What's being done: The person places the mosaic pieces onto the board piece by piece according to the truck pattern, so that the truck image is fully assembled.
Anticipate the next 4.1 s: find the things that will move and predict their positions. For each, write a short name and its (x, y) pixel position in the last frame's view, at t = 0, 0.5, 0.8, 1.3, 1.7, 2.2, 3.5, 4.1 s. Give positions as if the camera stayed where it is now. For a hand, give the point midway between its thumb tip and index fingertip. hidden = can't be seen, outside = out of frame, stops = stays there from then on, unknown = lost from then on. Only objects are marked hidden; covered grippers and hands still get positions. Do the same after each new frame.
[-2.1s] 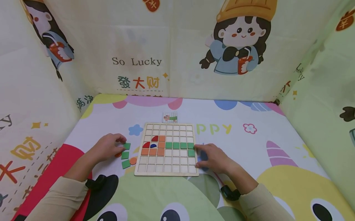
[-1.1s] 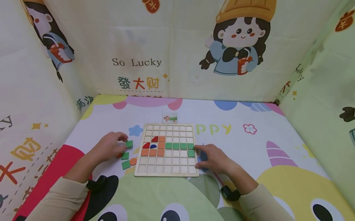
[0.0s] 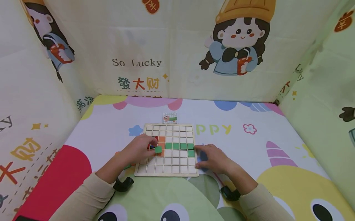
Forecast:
green square tile: (158, 150) (169, 152) (175, 153) (180, 154) (182, 153) stops
left hand: (155, 150) (167, 152) (173, 154) (178, 154) (180, 153) (181, 153) (178, 150) (156, 146)

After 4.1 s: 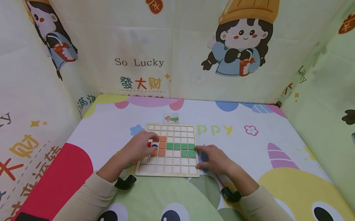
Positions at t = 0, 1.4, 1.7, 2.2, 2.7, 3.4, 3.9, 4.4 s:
green square tile: hidden (127, 155) (127, 155) (127, 155) (127, 154) (133, 150) (147, 150) (163, 151)
left hand: (157, 146) (125, 158) (125, 158) (125, 158) (125, 158) (132, 154) (146, 152) (162, 152)

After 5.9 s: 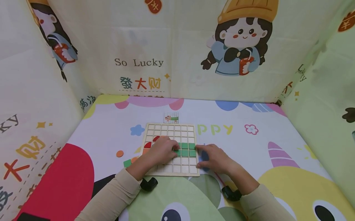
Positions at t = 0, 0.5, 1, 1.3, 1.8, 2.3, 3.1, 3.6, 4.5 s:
left hand: (177, 154) (178, 154) (178, 151) (172, 150) (161, 146) (150, 148) (132, 156) (129, 162) (127, 161)

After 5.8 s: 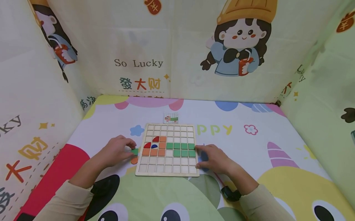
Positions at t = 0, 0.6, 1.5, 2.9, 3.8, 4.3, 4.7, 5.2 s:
green square tile: (135, 152) (153, 150) (167, 153) stops
left hand: (134, 153) (152, 152) (167, 155) (170, 155) (144, 150) (136, 156) (134, 160) (134, 162)

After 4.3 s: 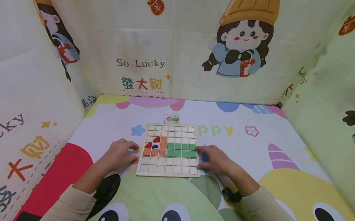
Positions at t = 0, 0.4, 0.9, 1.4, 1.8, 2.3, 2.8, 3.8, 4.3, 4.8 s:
orange round tile: (135, 161) (135, 160) (136, 160) (136, 159) (136, 158) (137, 157) (142, 157) (151, 160) stops
left hand: (137, 156) (135, 160) (135, 162) (136, 160) (136, 160) (137, 158) (142, 159) (151, 163) (153, 162) (155, 162)

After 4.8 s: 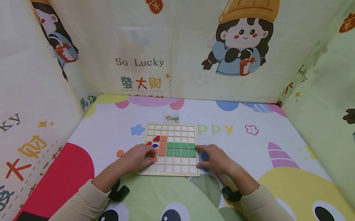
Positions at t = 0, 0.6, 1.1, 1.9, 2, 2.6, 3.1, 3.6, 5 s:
orange round tile: (120, 153) (120, 153) (120, 153) (120, 153) (120, 153) (120, 153) (119, 153) (120, 152) (142, 151)
left hand: (154, 161) (140, 149) (120, 152) (119, 156) (119, 156) (116, 156) (117, 156) (119, 155) (143, 153)

